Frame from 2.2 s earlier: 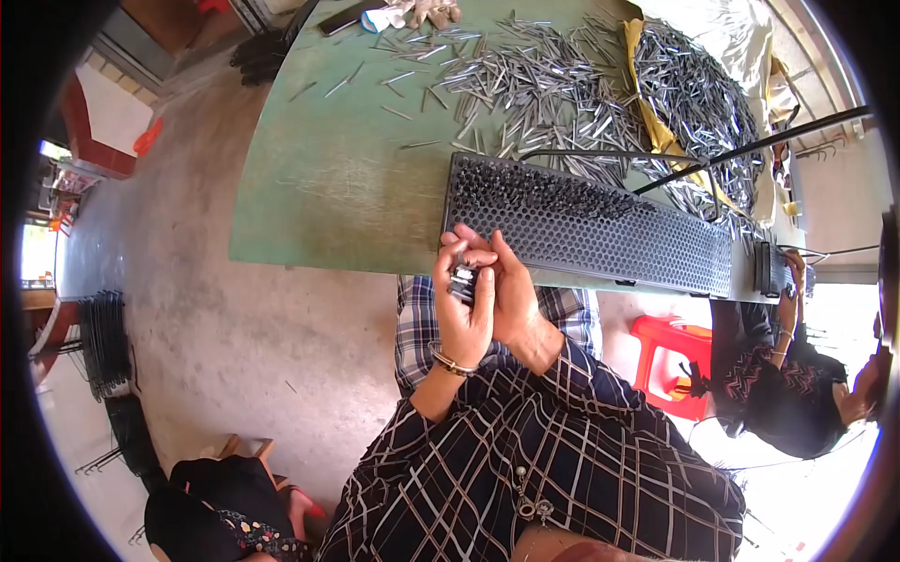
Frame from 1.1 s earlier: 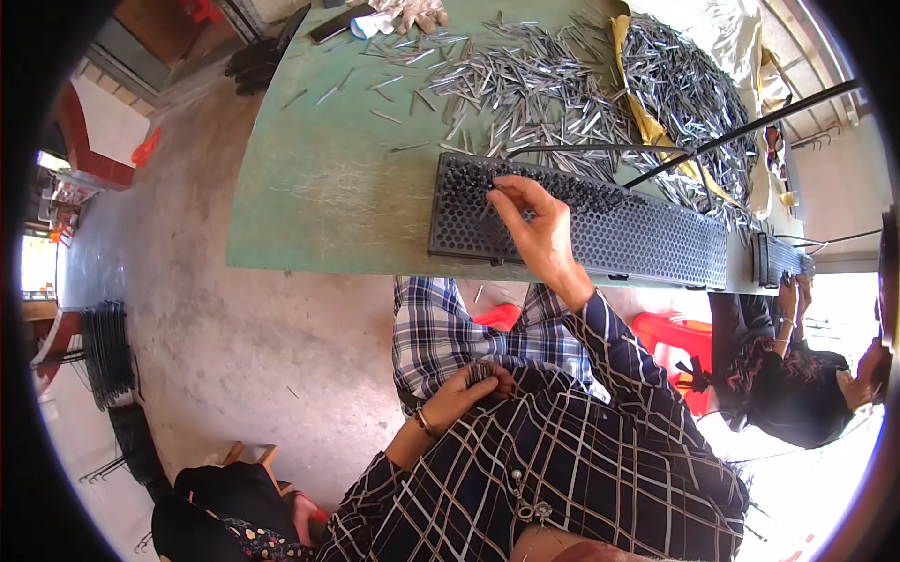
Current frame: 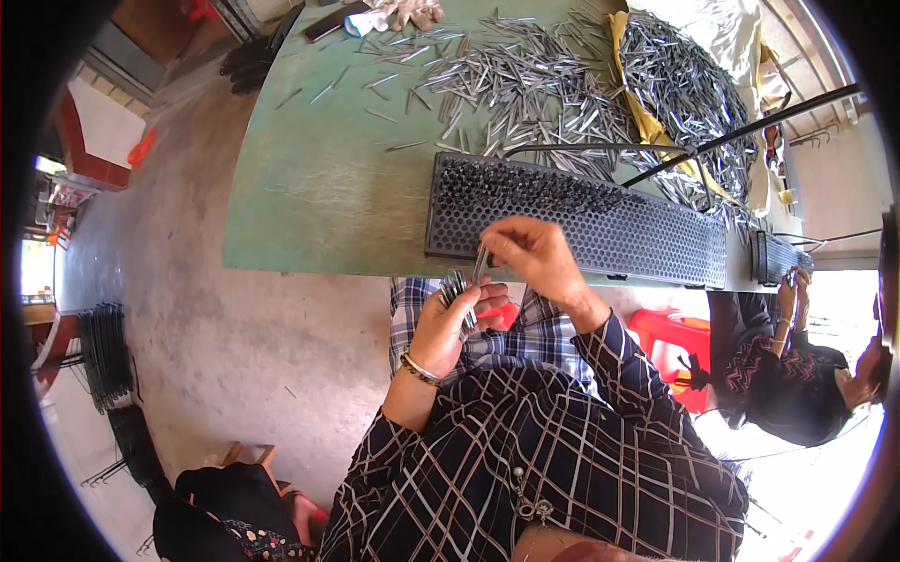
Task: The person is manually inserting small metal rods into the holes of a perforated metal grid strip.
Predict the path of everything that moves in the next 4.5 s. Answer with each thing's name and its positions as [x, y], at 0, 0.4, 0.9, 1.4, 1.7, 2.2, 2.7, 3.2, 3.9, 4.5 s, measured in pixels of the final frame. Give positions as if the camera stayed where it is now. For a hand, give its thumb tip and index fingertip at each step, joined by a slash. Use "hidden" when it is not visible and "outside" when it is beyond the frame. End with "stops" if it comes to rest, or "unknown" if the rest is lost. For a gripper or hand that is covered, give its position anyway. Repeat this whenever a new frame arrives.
bundle of small metal rods: [458, 299] [463, 302] [464, 307] [463, 310] [465, 310] [468, 310] [470, 306] [476, 294] [480, 283] [477, 285]
small metal rod: [480, 263] [490, 193] hidden hidden hidden hidden hidden hidden hidden hidden
right hand: [486, 250]/[482, 244] [499, 196]/[496, 185] [498, 196]/[495, 186] [499, 201]/[496, 191] [501, 199]/[498, 188] [493, 210]/[490, 195] [496, 214]/[498, 200] [497, 269]/[497, 268] [520, 257]/[517, 252] [505, 268]/[504, 266]

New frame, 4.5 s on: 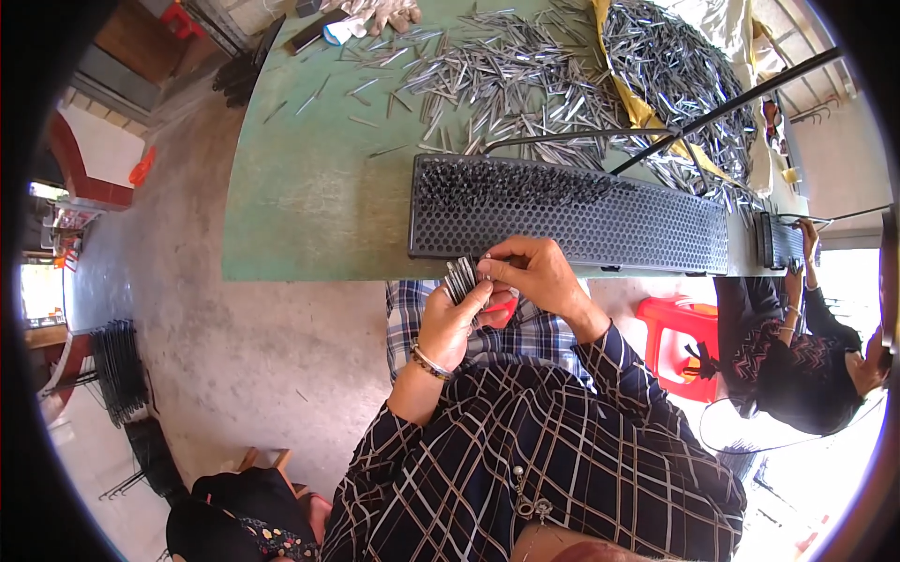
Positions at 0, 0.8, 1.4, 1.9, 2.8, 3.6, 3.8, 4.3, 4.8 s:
bundle of small metal rods: [463, 284] [459, 280] [452, 277] [453, 277] [480, 282] [483, 292] [484, 292] [489, 292] [490, 287]
small metal rod: hidden hidden hidden hidden [522, 216] [513, 196] hidden hidden hidden
left hand: [486, 279]/[494, 273] [472, 272]/[485, 270] [466, 273]/[475, 271] [470, 275]/[477, 272] [494, 275]/[506, 273] [499, 288]/[511, 287] [499, 289]/[512, 286] [505, 290]/[516, 287] [504, 279]/[518, 276]
right hand: [490, 266]/[490, 263] [515, 185]/[513, 175] [508, 195]/[509, 184] [502, 204]/[505, 190] [531, 200]/[529, 195] [520, 196]/[525, 184] [515, 202]/[519, 189] [514, 202]/[521, 193] [514, 201]/[518, 186]

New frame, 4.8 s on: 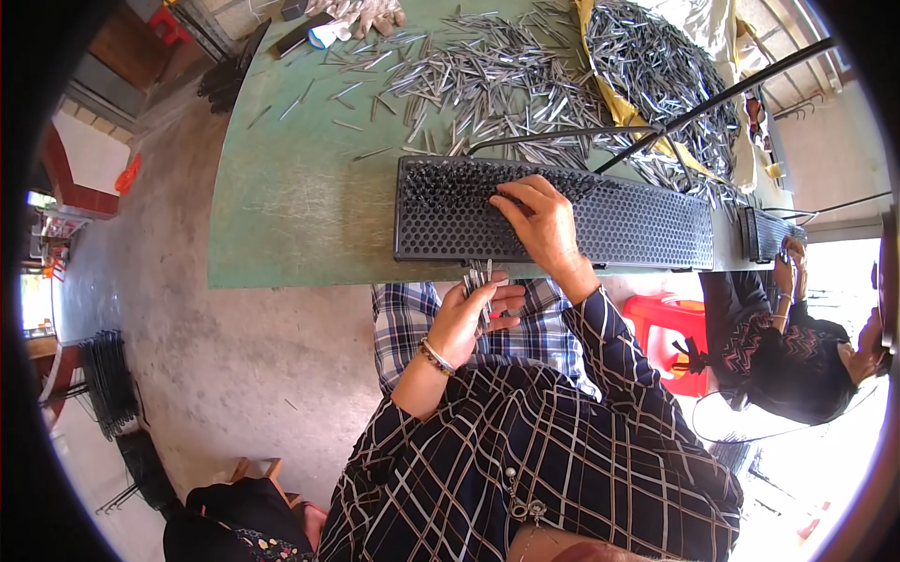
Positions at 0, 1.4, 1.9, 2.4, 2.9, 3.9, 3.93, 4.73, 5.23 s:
bundle of small metal rods: [477, 288] [502, 280] [495, 282] [494, 279] [492, 278] [489, 286] [489, 286] [483, 285] [474, 300]
left hand: [491, 280]/[504, 276] [512, 273]/[526, 274] [506, 284]/[514, 283] [508, 279]/[517, 279] [508, 278]/[516, 277] [503, 276]/[515, 276] [504, 278]/[516, 277] [496, 274]/[512, 271] [486, 293]/[504, 283]
right hand: [499, 202]/[503, 187] [528, 188]/[530, 176] [512, 202]/[514, 185] [516, 202]/[518, 186] [521, 219]/[525, 205] [530, 198]/[529, 188] [529, 200]/[527, 190] [501, 243]/[497, 239] [471, 198]/[470, 183]

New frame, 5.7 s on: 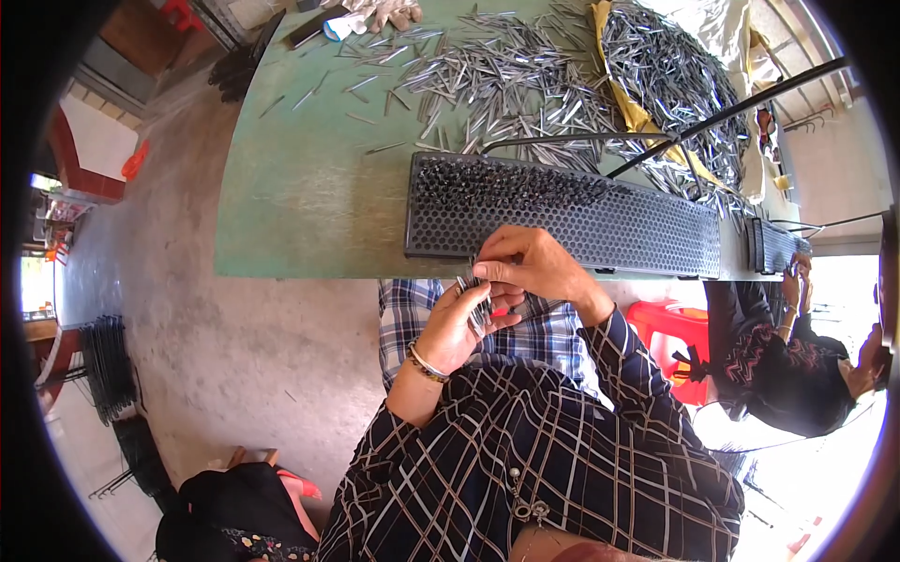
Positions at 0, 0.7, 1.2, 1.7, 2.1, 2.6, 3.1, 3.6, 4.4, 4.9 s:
bundle of small metal rods: [474, 301] [473, 291] [477, 295] [476, 299] [477, 299] [458, 297] [435, 302] [440, 305] [446, 304] [440, 299]
left hand: [483, 283]/[504, 276] [484, 277]/[503, 269] [489, 285]/[507, 278] [489, 289]/[507, 282] [491, 290]/[509, 284] [472, 284]/[494, 282] [445, 285]/[467, 278] [453, 291]/[474, 283] [460, 294]/[478, 284] [450, 288]/[475, 274]
right hand: [482, 266]/[483, 259] [509, 189]/[506, 184] [496, 196]/[497, 183] [491, 212]/[488, 194] [496, 214]/[492, 197] [464, 266]/[463, 265] [432, 200]/[430, 187] [427, 196]/[425, 184] [430, 212]/[417, 195] [442, 216]/[427, 199]

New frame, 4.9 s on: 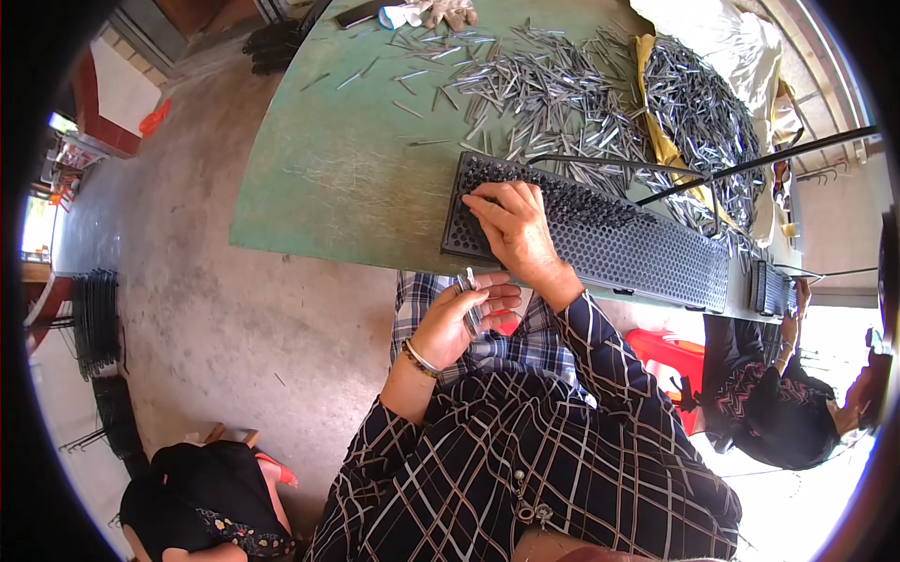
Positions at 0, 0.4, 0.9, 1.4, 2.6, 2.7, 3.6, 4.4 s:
bundle of small metal rods: [470, 298] [472, 296] [472, 299] [463, 303] [475, 295] [471, 288] [479, 275] hidden
small metal rod: hidden [474, 278] [489, 249] hidden hidden hidden hidden hidden
left hand: [482, 288]/[506, 278] [486, 289]/[509, 277] [488, 287]/[511, 278] [466, 299]/[476, 284] [475, 277]/[497, 279] [474, 274]/[495, 274] [478, 275]/[486, 270] [475, 283]/[492, 280]
right hand: [484, 217]/[472, 198] [480, 218]/[468, 202] [487, 241]/[488, 239] [478, 209]/[479, 195] [487, 266]/[484, 260] [488, 263]/[486, 258] [494, 255]/[491, 249] [512, 205]/[515, 195]

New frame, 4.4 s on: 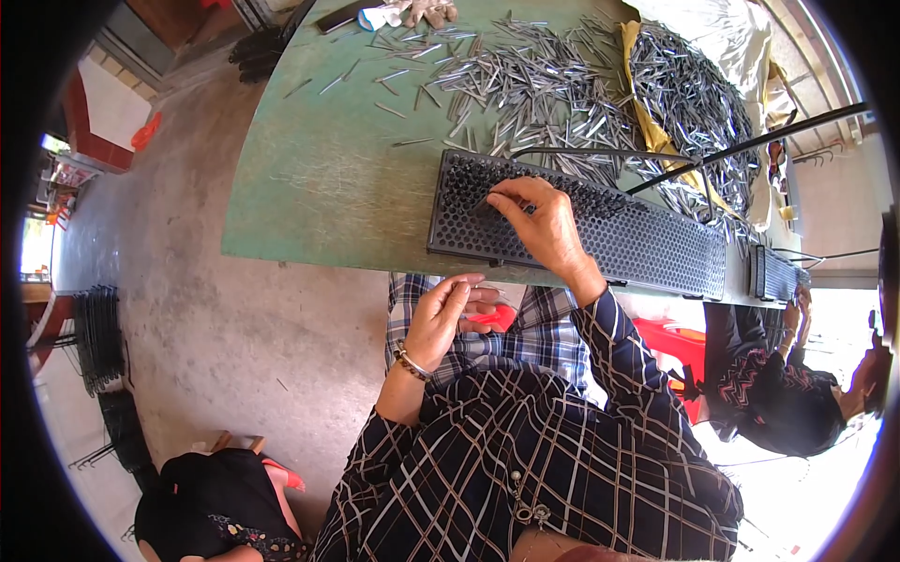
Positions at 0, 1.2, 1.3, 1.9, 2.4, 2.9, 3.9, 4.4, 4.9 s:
left hand: [463, 282]/[480, 277] [509, 303]/[509, 294] [510, 303]/[508, 282] [432, 250]/[424, 227] [431, 249]/[424, 226] [423, 184]/[410, 156] [547, 124]/[495, 89] [534, 119]/[499, 93] [527, 123]/[500, 109]
right hand: [496, 202]/[498, 191] [491, 286]/[485, 276] [494, 279]/[489, 268] [512, 207]/[511, 195] [501, 222]/[496, 205] [503, 299]/[497, 288] [497, 327]/[492, 315] stops

